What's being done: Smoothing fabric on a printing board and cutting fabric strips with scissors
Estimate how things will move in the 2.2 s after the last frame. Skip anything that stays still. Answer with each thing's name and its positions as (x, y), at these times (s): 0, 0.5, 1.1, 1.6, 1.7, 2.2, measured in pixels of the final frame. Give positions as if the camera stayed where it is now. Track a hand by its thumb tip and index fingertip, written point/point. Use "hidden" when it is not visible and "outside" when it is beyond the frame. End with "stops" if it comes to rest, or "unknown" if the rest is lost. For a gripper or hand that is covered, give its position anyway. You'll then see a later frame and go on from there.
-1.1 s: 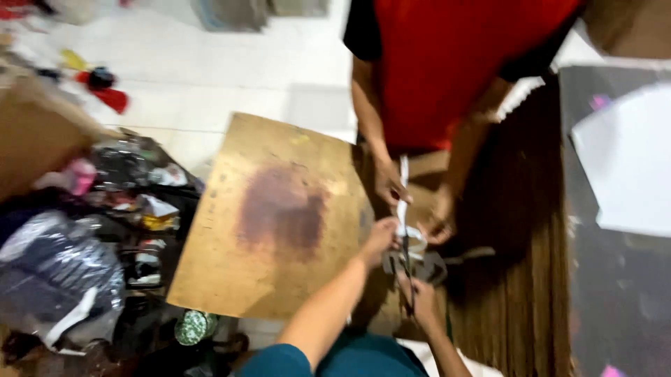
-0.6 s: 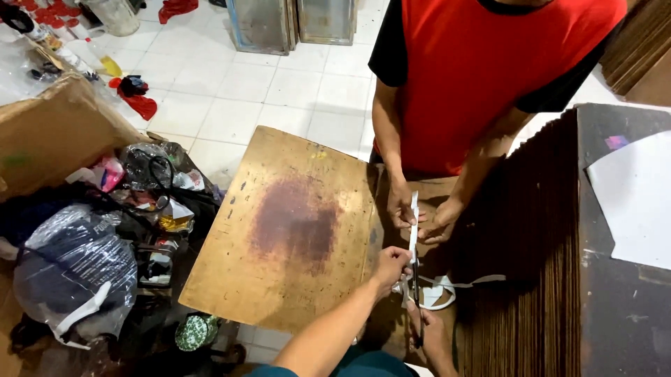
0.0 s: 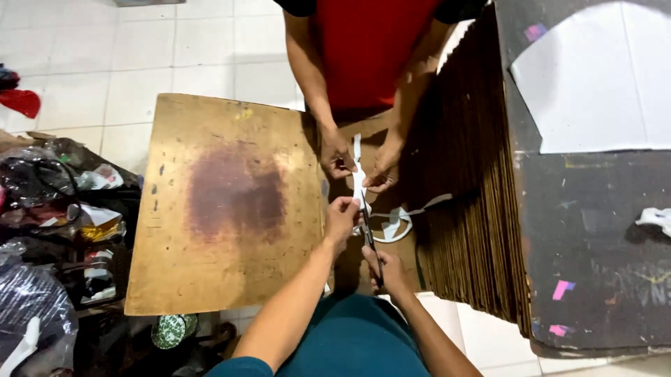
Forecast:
black scissors: (369, 237) (370, 242) (370, 235) (370, 226) (368, 225) (367, 218)
left hand: (357, 200)/(358, 202) (359, 207)/(358, 208) (358, 211)/(358, 213) (364, 211)/(363, 214) (364, 211)/(364, 214) (356, 220)/(356, 222)
right hand: (362, 249)/(369, 268) (363, 253)/(366, 271) (364, 242)/(364, 266) (362, 230)/(364, 252) (361, 229)/(363, 251) (362, 218)/(363, 243)

